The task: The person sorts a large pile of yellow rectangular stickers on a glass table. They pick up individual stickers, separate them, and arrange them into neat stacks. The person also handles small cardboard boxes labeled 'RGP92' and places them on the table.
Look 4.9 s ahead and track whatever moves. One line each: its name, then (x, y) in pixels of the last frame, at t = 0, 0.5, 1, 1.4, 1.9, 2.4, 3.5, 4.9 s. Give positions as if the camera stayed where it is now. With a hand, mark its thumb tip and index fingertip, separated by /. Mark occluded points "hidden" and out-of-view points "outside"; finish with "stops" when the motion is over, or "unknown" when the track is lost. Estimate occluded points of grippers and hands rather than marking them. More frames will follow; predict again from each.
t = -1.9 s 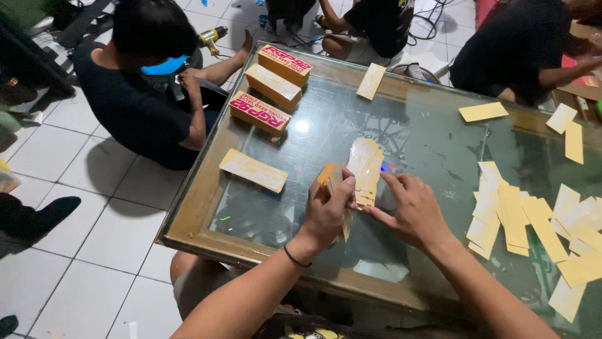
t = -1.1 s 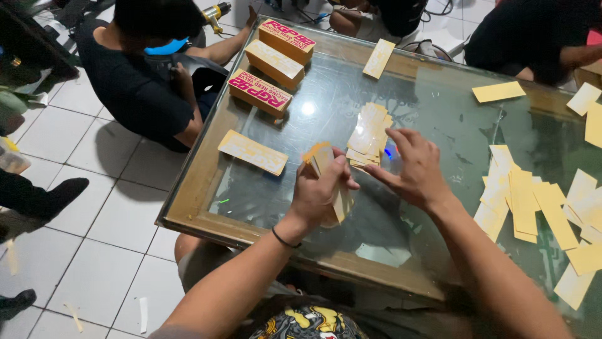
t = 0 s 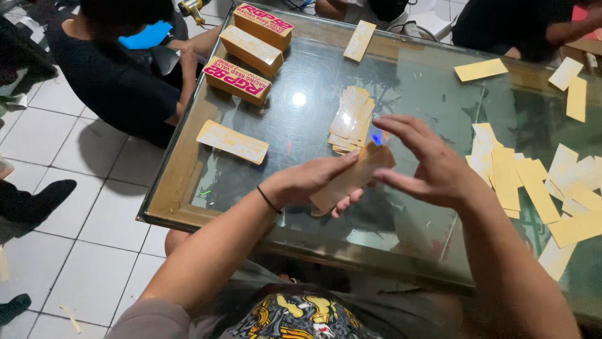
stack of yellow stickers: (352, 179) (345, 191) (358, 130) (368, 158) (370, 157) (357, 134) (345, 124) (350, 200)
yellow sticker: hidden hidden hidden hidden (398, 149) (408, 156) (378, 183) (378, 183)
left hand: (362, 150)/(365, 190) (361, 163)/(366, 202) (370, 132)/(386, 132) (388, 173)/(385, 171) (380, 165)/(379, 171) (366, 145)/(364, 151) (362, 135)/(359, 140) (355, 219)/(344, 221)
right hand: (375, 179)/(372, 121) (374, 195)/(364, 168) (355, 177)/(382, 137) (401, 155)/(392, 165) (397, 156)/(395, 164) (419, 144)/(419, 163) (440, 140)/(441, 147) (356, 211)/(352, 176)

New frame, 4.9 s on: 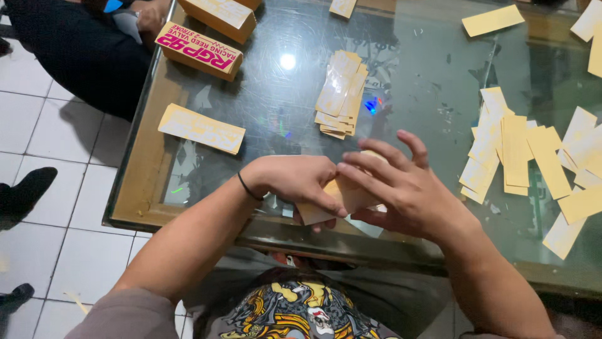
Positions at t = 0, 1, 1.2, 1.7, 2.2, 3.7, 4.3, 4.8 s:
stack of yellow stickers: (340, 193) (295, 116) (294, 115) (293, 115) (321, 142) (353, 131) (342, 117) (336, 111)
yellow sticker: hidden hidden hidden hidden hidden hidden (408, 132) (378, 186)
left hand: (347, 216)/(335, 218) (312, 96)/(327, 99) (312, 99)/(326, 101) (310, 101)/(325, 102) (300, 96)/(350, 125) (360, 136)/(358, 140) (356, 122)/(357, 122) (350, 114)/(350, 114)
right hand: (347, 204)/(341, 167) (373, 216)/(365, 189) (371, 215)/(370, 193) (383, 198)/(367, 172) (374, 160)/(404, 103) (416, 104)/(379, 120) (408, 128)/(408, 133) (381, 184)/(403, 190)

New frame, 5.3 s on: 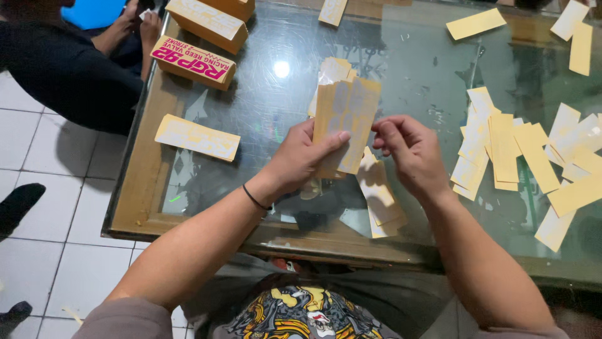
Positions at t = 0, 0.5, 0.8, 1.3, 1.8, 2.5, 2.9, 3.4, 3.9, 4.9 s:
stack of yellow stickers: (345, 125) (324, 116) (322, 113) (352, 135) (336, 125) (346, 128) (332, 120) (353, 142) (317, 107) (337, 146)
yellow sticker: hidden (385, 138) (366, 175) (379, 191) hidden hidden hidden hidden hidden hidden
yellow sticker: hidden hidden hidden hidden (401, 125) (376, 184) hidden hidden hidden hidden
yellow sticker: hidden hidden hidden hidden hidden hidden (393, 142) (379, 189) hidden hidden
yellow sticker: hidden hidden hidden hidden hidden hidden hidden (371, 152) (366, 137) (371, 182)
left hand: (350, 133)/(346, 132) (340, 116)/(339, 119) (340, 115)/(337, 114) (363, 148)/(353, 143) (350, 125)/(351, 129) (349, 134)/(342, 134) (347, 126)/(346, 121) (355, 156)/(345, 151) (329, 118)/(328, 115) (350, 159)/(344, 157)
right hand: (384, 124)/(373, 127) (387, 135)/(395, 153) (378, 175)/(392, 180) (386, 125)/(376, 135) (404, 118)/(409, 140) (385, 134)/(382, 132) (396, 136)/(401, 148) (395, 129)/(401, 118) (404, 131)/(409, 124) (362, 180)/(382, 111)

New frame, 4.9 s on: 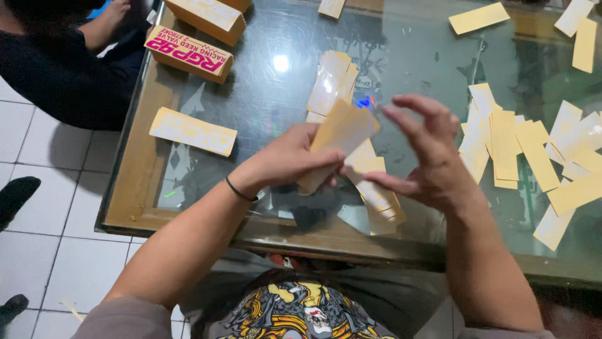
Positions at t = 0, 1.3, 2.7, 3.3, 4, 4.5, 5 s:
stack of yellow stickers: (337, 143) (342, 132) (333, 124) (336, 123) (334, 120) (303, 99) (319, 114)
yellow sticker: hidden hidden (390, 141) (376, 183) hidden hidden hidden
yellow sticker: hidden hidden hidden hidden (364, 152) (374, 163) (368, 180)
left hand: (350, 156)/(344, 154) (351, 142)/(349, 146) (342, 134)/(353, 130) (345, 134)/(344, 136) (347, 141)/(343, 137) (299, 109)/(318, 98) (321, 126)/(337, 117)
right hand: (362, 178)/(384, 109) (363, 145)/(369, 139) (400, 139)/(400, 157) (380, 160)/(398, 172) (386, 155)/(381, 125) (403, 172)/(412, 197) (401, 139)/(402, 136)

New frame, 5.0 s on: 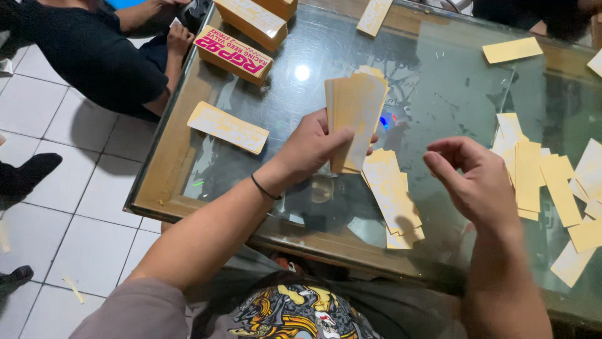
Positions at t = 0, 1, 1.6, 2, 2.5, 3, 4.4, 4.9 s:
stack of yellow stickers: (353, 122) (344, 115) (359, 137) (338, 114) (368, 147) (338, 111) (327, 104) (362, 137)
yellow sticker: hidden (391, 187) (394, 204) hidden hidden hidden hidden hidden
yellow sticker: hidden hidden (394, 167) (400, 179) (397, 207) hidden hidden hidden
yellow sticker: hidden hidden hidden hidden (384, 174) (401, 170) hidden hidden
yellow sticker: hidden hidden hidden hidden hidden hidden (393, 179) (382, 189)
left hand: (353, 134)/(369, 127) (331, 104)/(358, 112) (373, 160)/(369, 143) (335, 117)/(348, 100) (382, 174)/(373, 147) (339, 125)/(344, 98) (329, 109)/(333, 90) (373, 157)/(364, 133)
right hand: (429, 155)/(429, 153) (414, 190)/(436, 215) (416, 162)/(425, 121) (431, 183)/(433, 205) (407, 166)/(418, 127) (434, 175)/(422, 179) (428, 174)/(417, 173) (416, 158)/(425, 130)

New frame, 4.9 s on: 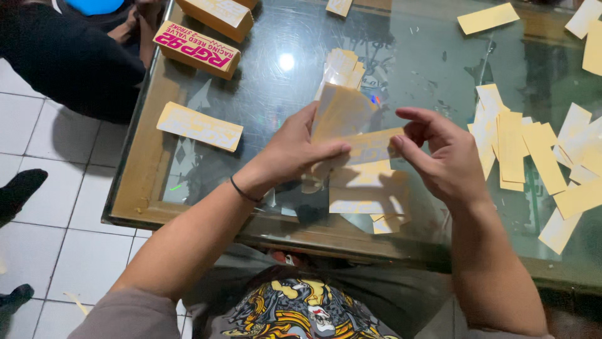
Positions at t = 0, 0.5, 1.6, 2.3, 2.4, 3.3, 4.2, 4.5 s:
stack of yellow stickers: (337, 124) (310, 99) (329, 123) (312, 110) (322, 115) (309, 100) (338, 125) (313, 107)
yellow sticker: (365, 148) (355, 147) (362, 171) hidden hidden hidden hidden hidden
yellow sticker: hidden hidden (374, 142) (378, 165) (373, 174) hidden hidden hidden
yellow sticker: hidden hidden hidden hidden hidden (367, 132) (367, 168) hidden
left hand: (349, 144)/(340, 121) (332, 106)/(310, 94) (338, 138)/(337, 113) (311, 116)/(322, 95) (329, 119)/(330, 99) (328, 106)/(316, 83) (349, 150)/(343, 111) (331, 123)/(319, 91)
right hand: (394, 141)/(401, 111) (390, 153)/(381, 149) (407, 134)/(406, 110) (400, 161)/(394, 166) (400, 152)/(405, 123) (400, 143)/(398, 120) (389, 137)/(399, 102) (402, 133)/(400, 122)

